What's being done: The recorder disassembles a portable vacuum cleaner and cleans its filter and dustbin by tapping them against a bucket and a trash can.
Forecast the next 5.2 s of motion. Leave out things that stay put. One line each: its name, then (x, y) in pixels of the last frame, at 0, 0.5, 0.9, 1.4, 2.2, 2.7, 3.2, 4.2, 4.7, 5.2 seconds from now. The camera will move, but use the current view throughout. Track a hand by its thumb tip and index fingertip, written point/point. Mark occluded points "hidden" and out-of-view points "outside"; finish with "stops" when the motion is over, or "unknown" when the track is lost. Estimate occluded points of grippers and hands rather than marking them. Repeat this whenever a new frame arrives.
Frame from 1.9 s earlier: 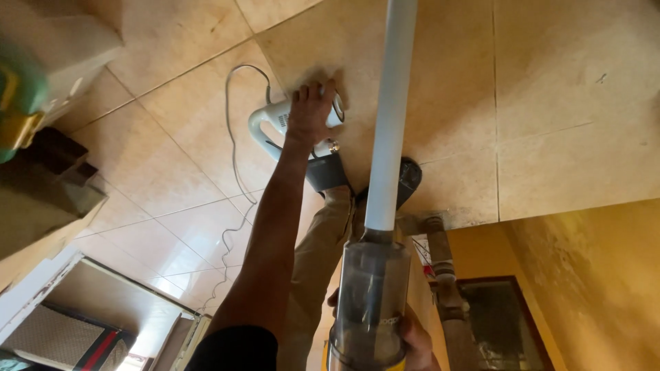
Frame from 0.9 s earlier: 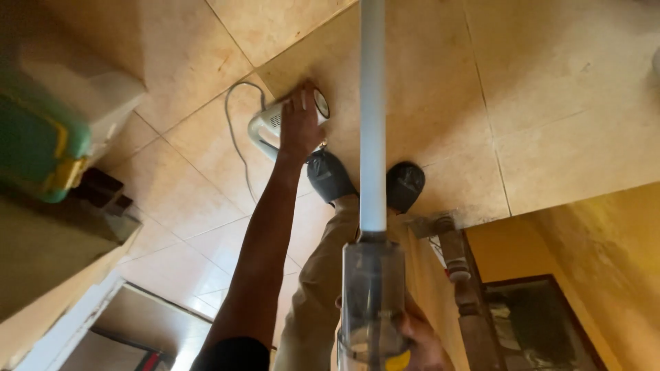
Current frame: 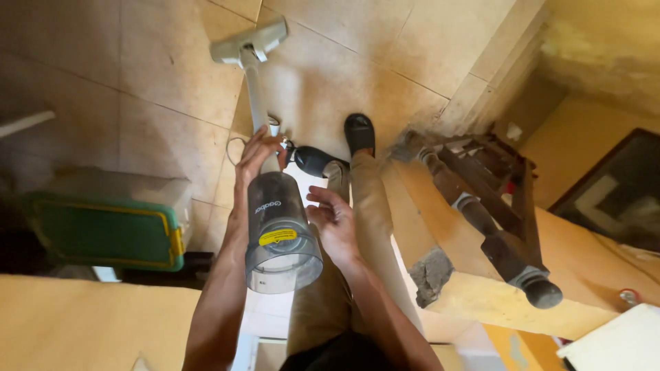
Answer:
clear grey vacuum dustbin: (279, 233) (323, 229) (485, 191) (468, 132) (499, 44) (511, 43) (506, 34) outside outside outside
white vacuum tube with floor nozzle: (256, 101) (310, 111) (420, 69) (498, 36) outside outside outside (551, 68) (579, 54) (614, 13)
small pleated vacuum filter: (283, 254) (324, 234) (481, 191) (472, 127) outside outside outside outside outside outside
left hand: (289, 172)/(283, 151) (325, 166)/(338, 152) (481, 138)/(484, 106) outside outside outside outside outside outside outside
right hand: (311, 203)/(309, 193) (348, 159)/(344, 150) (371, 76)/(366, 66) (461, 36)/(469, 27) outside outside outside (527, 55)/(542, 57) (552, 44)/(568, 45) (583, 12)/(601, 21)

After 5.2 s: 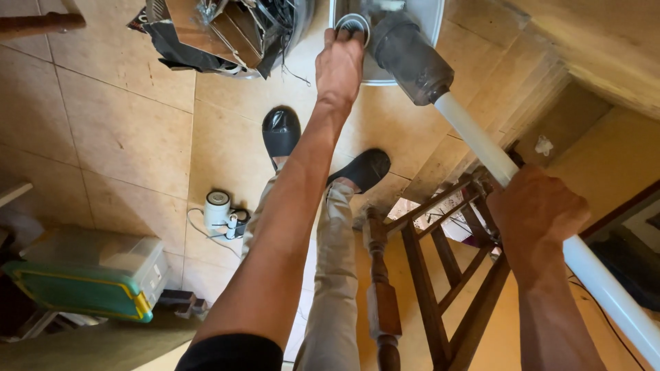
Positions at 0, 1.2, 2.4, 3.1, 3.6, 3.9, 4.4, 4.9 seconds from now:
clear grey vacuum dustbin: (410, 60) (405, 62) (409, 58) (429, 49) (401, 72) (438, 59) (473, 57) (414, 81)
white vacuum tube with floor nozzle: (536, 206) (529, 208) (545, 205) (504, 171) (498, 178) (496, 174) (490, 173) (471, 180)
small pleated vacuum filter: (353, 28) (356, 50) (353, 56) (373, 67) (353, 72) (364, 59) (353, 65) (345, 49)
left hand: (355, 51)/(358, 40) (353, 73)/(359, 65) (348, 76)/(352, 64) (367, 72)/(358, 72) (353, 82)/(351, 68) (352, 66)/(349, 73) (347, 74)/(351, 66) (352, 57)/(350, 57)
right hand: (504, 193)/(522, 210) (508, 192)/(515, 196) (508, 190)/(523, 186) (493, 171)/(511, 163) (484, 175)/(504, 167) (484, 178)/(506, 172) (478, 179)/(498, 175) (466, 183)/(483, 178)

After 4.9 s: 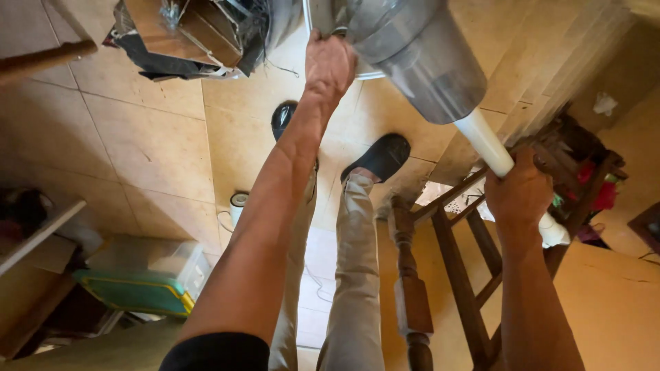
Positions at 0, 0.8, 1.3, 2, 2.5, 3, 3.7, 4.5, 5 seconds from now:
clear grey vacuum dustbin: (421, 57) (477, 47) (465, 48) (439, 62) (455, 65) (447, 68) (458, 64) (441, 70) (438, 73)
white vacuum tube with floor nozzle: (499, 163) (497, 164) (492, 159) (486, 167) (491, 170) (489, 176) (490, 176) (490, 186) (488, 185)
small pleated vacuum filter: (340, 34) (341, 42) (341, 40) (343, 26) (349, 21) (339, 21) (344, 28) (338, 33) (355, 39)
left hand: (349, 42)/(347, 41) (338, 51)/(344, 41) (338, 49)/(343, 46) (341, 48)/(342, 40) (342, 41)/(341, 33) (338, 38)/(335, 36) (340, 46)/(339, 45) (331, 46)/(326, 45) (339, 47)/(335, 44)
right hand: (493, 167)/(512, 159) (485, 164)/(504, 163) (481, 165)/(498, 159) (480, 172)/(495, 165) (483, 174)/(500, 170) (479, 184)/(500, 180) stops

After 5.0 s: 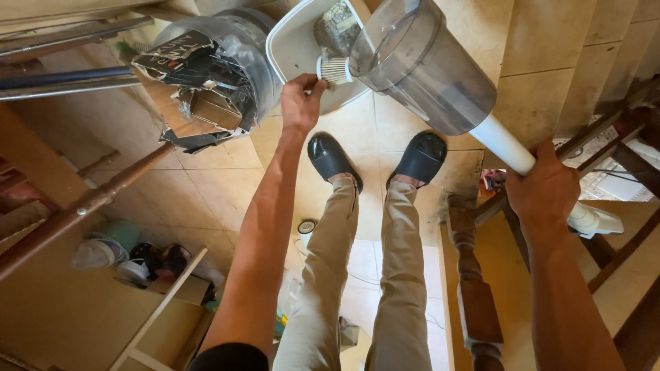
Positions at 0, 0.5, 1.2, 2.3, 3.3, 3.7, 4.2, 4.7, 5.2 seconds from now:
clear grey vacuum dustbin: (425, 68) (415, 71) (428, 74) (414, 95) (264, 277) outside outside outside outside
white vacuum tube with floor nozzle: (522, 163) (516, 163) (510, 157) (487, 147) (385, 262) outside outside outside outside
small pleated vacuum filter: (333, 70) (323, 69) (327, 108) (336, 125) stops
left hand: (323, 82)/(321, 80) (316, 86)/(318, 90) (321, 132)/(322, 129) (344, 128)/(339, 129) outside/(251, 316) outside outside outside outside
right hand: (511, 164)/(532, 157) (508, 168)/(526, 159) (502, 163)/(522, 158) (477, 150)/(490, 143) (371, 263)/(374, 242) (328, 337)/(327, 316) outside outside outside

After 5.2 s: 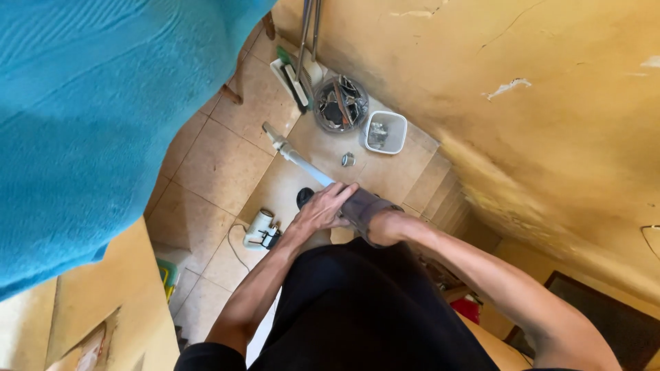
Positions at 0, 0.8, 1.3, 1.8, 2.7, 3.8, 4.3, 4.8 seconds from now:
clear grey vacuum dustbin: (367, 212) (379, 181) (401, 157) (396, 162) (404, 125) (396, 135) (385, 131) (385, 123)
white vacuum tube with floor nozzle: (307, 168) (326, 167) (331, 168) (331, 169) (338, 135) (343, 179) (337, 184) (346, 166)
left hand: (347, 224)/(357, 185) (370, 204)/(361, 161) (386, 185)/(372, 145) (381, 184)/(371, 146) (383, 144)/(380, 118) (370, 159)/(351, 147) (343, 184)/(335, 177) (355, 164)/(346, 171)
right hand: (375, 229)/(366, 222) (376, 198)/(364, 191) (396, 170)/(401, 172) (447, 134)/(441, 139) (395, 155)/(394, 155) (353, 166)/(349, 167) (359, 159)/(351, 168) (399, 144)/(401, 146)

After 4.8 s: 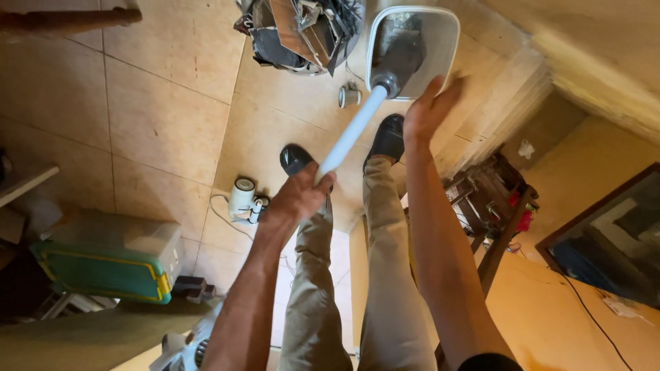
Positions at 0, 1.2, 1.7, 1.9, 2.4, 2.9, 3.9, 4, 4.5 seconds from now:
clear grey vacuum dustbin: (399, 60) (391, 59) (405, 64) (408, 74) (416, 85) (409, 78) (404, 56) (408, 62) (402, 75)
white vacuum tube with floor nozzle: (318, 175) (311, 175) (306, 184) (303, 189) (304, 205) (313, 213) (313, 215) (315, 220) (314, 220)
left hand: (334, 174)/(321, 180) (331, 168)/(332, 179) (318, 175)/(321, 189) (313, 186)/(314, 199) (311, 219)/(312, 214) (319, 228)/(315, 233) (315, 233)/(316, 229) stops
right hand: (437, 79)/(444, 76) (410, 76)/(415, 62) (424, 101)/(421, 103) (433, 87)/(418, 95) (423, 81)/(409, 81) (418, 73)/(398, 68) (394, 73)/(421, 53) (394, 79)/(421, 59) (402, 66)/(408, 72)

